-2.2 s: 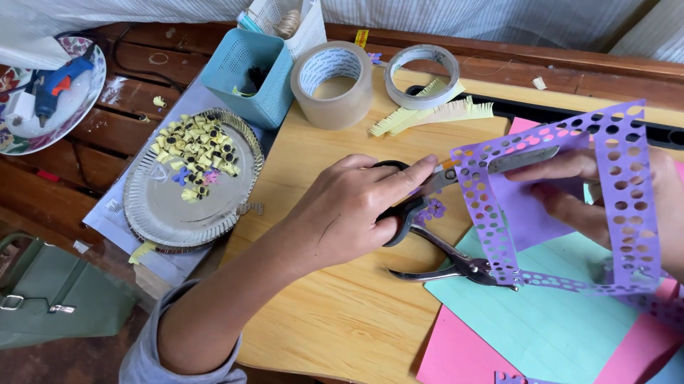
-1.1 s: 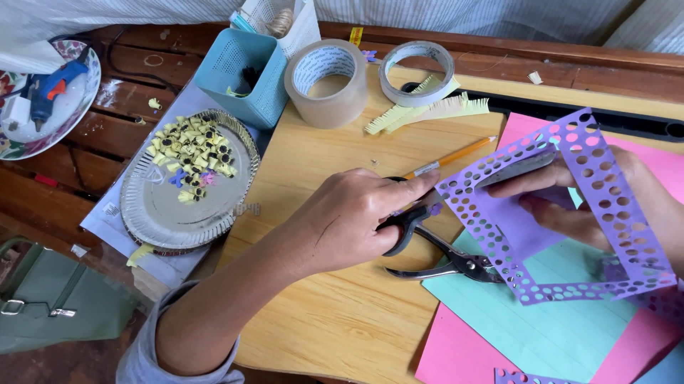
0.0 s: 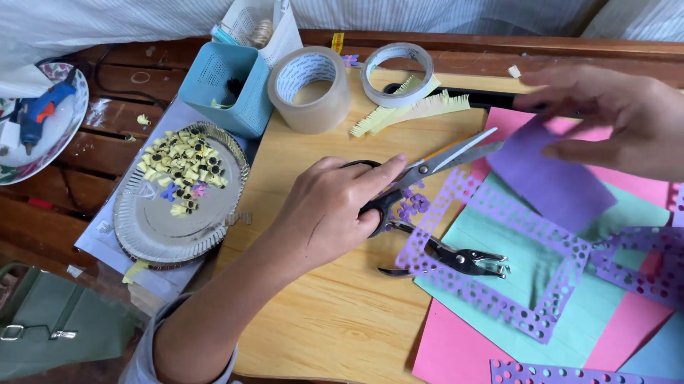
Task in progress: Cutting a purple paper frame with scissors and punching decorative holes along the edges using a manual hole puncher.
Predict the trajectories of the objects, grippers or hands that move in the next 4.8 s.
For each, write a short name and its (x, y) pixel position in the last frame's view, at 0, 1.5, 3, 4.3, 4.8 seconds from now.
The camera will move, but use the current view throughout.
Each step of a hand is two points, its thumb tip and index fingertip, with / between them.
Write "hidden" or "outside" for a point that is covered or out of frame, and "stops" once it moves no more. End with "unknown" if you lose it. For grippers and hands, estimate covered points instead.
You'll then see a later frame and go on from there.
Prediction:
black-handled scissors: (423, 170) (405, 124) (405, 133) (405, 137) (405, 139)
purple hole-punched paper frame: (495, 254) (588, 114) (571, 154) (570, 150) (580, 140)
plain purple paper rectangle: (549, 176) (549, 202) (549, 202) (549, 202) (552, 210)
left hand: (365, 203)/(402, 157) (360, 179)/(384, 126) (358, 185)/(385, 133) stops
right hand: (545, 149)/(522, 77) (643, 52)/(634, 59) unknown

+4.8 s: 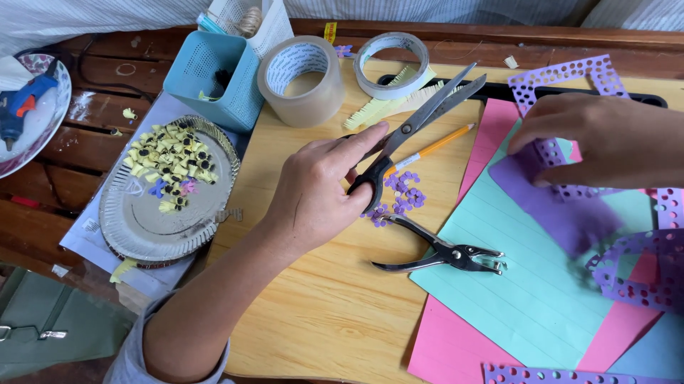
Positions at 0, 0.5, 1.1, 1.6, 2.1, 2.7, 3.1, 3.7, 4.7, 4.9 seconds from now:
black-handled scissors: (406, 129) (407, 131) (354, 127) (350, 135) (348, 139) (350, 144) (355, 139) (348, 150) stops
purple hole-punched paper frame: (582, 130) (588, 133) (569, 135) (578, 151) (578, 151) (578, 151) (578, 151) (578, 151) (570, 137) (560, 104)
plain purple paper rectangle: (555, 201) (547, 207) (544, 290) (544, 290) (549, 301) (552, 146) (555, 100) (477, 242) (474, 266) (474, 266)
left hand: (356, 180)/(383, 127) (358, 180)/(385, 129) (317, 162)/(336, 117) (313, 168)/(336, 129) (309, 171)/(329, 132) (312, 176)/(297, 172) (324, 155)/(331, 149) (438, 252)/(463, 233) (503, 89)/(509, 90) (519, 88)/(516, 65)
right hand: (540, 180)/(513, 155) (532, 179)/(514, 160) (533, 202)/(507, 163) (525, 247)/(524, 250) (534, 284)/(530, 253) (555, 132)/(538, 109) (582, 80)/(613, 53) (569, 86)/(581, 62) (594, 99)/(594, 83) (608, 70)/(616, 58)

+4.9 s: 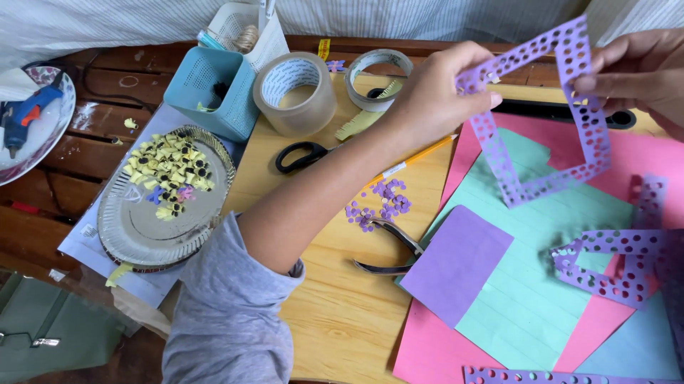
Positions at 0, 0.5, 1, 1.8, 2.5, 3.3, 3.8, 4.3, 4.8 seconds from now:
purple hole-punched paper frame: (534, 115) (509, 90) (505, 120) (501, 95) (503, 99) (498, 143) (497, 145) (522, 150) (512, 152)
left hand: (496, 100)/(492, 79) (463, 116)/(459, 112) (451, 134)/(440, 136) (439, 119)/(443, 109) (438, 120)/(443, 110) (435, 121)/(443, 102) (418, 100)/(426, 96) (358, 182)/(351, 182) (347, 160)/(345, 153)
right hand: (580, 85)/(587, 73) (560, 75)/(569, 67) (555, 119)/(544, 105) (663, 37)/(521, 67) (659, 42)/(518, 74) (575, 56)/(556, 70) (559, 86)/(552, 73) (577, 93)/(569, 80) (519, 239)/(475, 167)

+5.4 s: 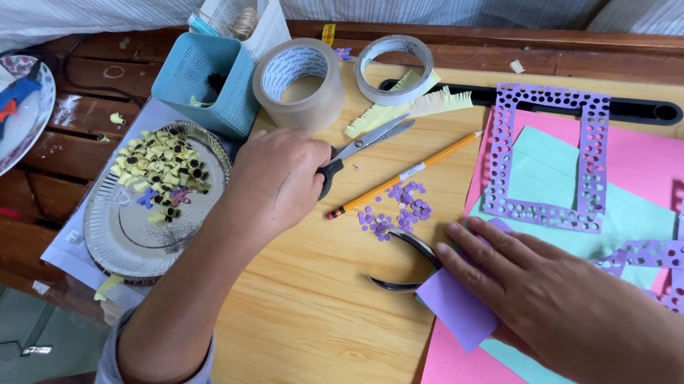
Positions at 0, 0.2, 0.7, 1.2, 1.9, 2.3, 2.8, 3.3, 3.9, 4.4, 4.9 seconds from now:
black-handled scissors: (356, 145) (356, 147) (354, 144) (356, 125) (359, 93) (355, 136) (347, 149) stops
plain purple paper rectangle: (467, 293) (470, 294) (532, 127) (531, 129) (551, 96) (571, 75) (583, 67) (587, 70) (597, 56) (459, 160) (475, 170)
metal hole puncher: (425, 267) (425, 267) (425, 267) (425, 267) (425, 267) (425, 267) (425, 267) (425, 267) (470, 275) (457, 230) (486, 244)
left hand: (315, 170)/(305, 178) (313, 173)/(306, 174) (297, 164)/(304, 155) (314, 163)/(322, 123) (341, 152)/(346, 106) (314, 173)/(315, 145) (305, 182)/(293, 182) (425, 314)/(429, 258) (440, 273)/(467, 253) (438, 231)/(468, 219) (448, 237)/(465, 270)
right hand: (479, 330)/(435, 252) (500, 310)/(445, 255) (548, 110)/(527, 114) (523, 134)/(538, 115) (551, 113)/(562, 65) (559, 102)/(590, 37) (567, 92)/(609, 30) (600, 68)/(605, 43) (680, 47)/(614, 35) (480, 233)/(447, 178) (503, 260)/(470, 193)

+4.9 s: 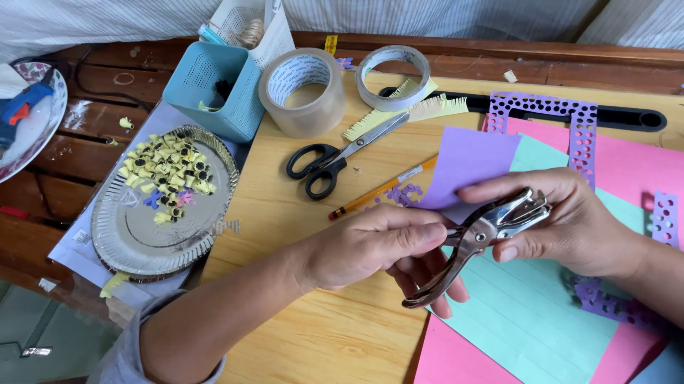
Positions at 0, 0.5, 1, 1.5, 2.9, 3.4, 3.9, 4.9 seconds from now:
plain purple paper rectangle: (470, 171) (481, 171) (515, 141) (532, 208) (490, 183) (484, 196) stops
metal hole puncher: (478, 235) (485, 241) (437, 180) (435, 187) (401, 172) (399, 174) (402, 180) (403, 181)
left hand: (443, 231)/(459, 264) (438, 253)/(485, 242) (405, 192)/(459, 203) (405, 199)/(454, 202) (401, 190)/(381, 169) (405, 193)/(369, 182) stops
right hand: (497, 256)/(466, 193) (502, 265)/(476, 209) (514, 167)/(516, 129) (531, 214)/(483, 153) (487, 210)/(467, 166) (485, 219)/(462, 181) (489, 220)/(468, 179) (489, 223)/(467, 188)

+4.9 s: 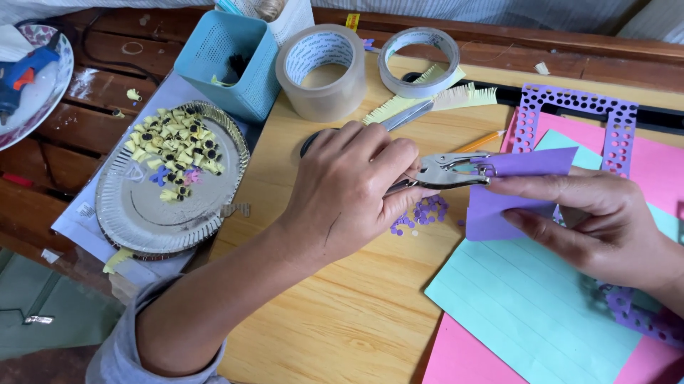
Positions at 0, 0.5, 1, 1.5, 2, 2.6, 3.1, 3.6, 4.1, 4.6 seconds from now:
plain purple paper rectangle: (517, 195) (516, 198) (512, 202) (508, 208) (507, 211) (507, 212) (515, 205) (516, 228) stops
metal hole puncher: (430, 172) (432, 175) (430, 174) (434, 177) (435, 181) (437, 183) (422, 168) (427, 188) stops
left hand: (434, 186)/(401, 173) (433, 191)/(402, 177) (430, 192)/(398, 177) (425, 194)/(406, 180) (422, 202)/(408, 182) (421, 196)/(405, 182) (402, 182)/(390, 168) (396, 184)/(399, 170) (402, 190)/(400, 177) (403, 183)/(396, 183)
right hand: (517, 222)/(498, 183) (516, 220)/(492, 191) (511, 221)/(485, 189) (507, 222)/(482, 196) (506, 222)/(479, 200) (502, 219)/(475, 198) (519, 216)/(480, 203) (521, 223)/(470, 216) (522, 226)/(473, 219) (523, 224)/(471, 222)

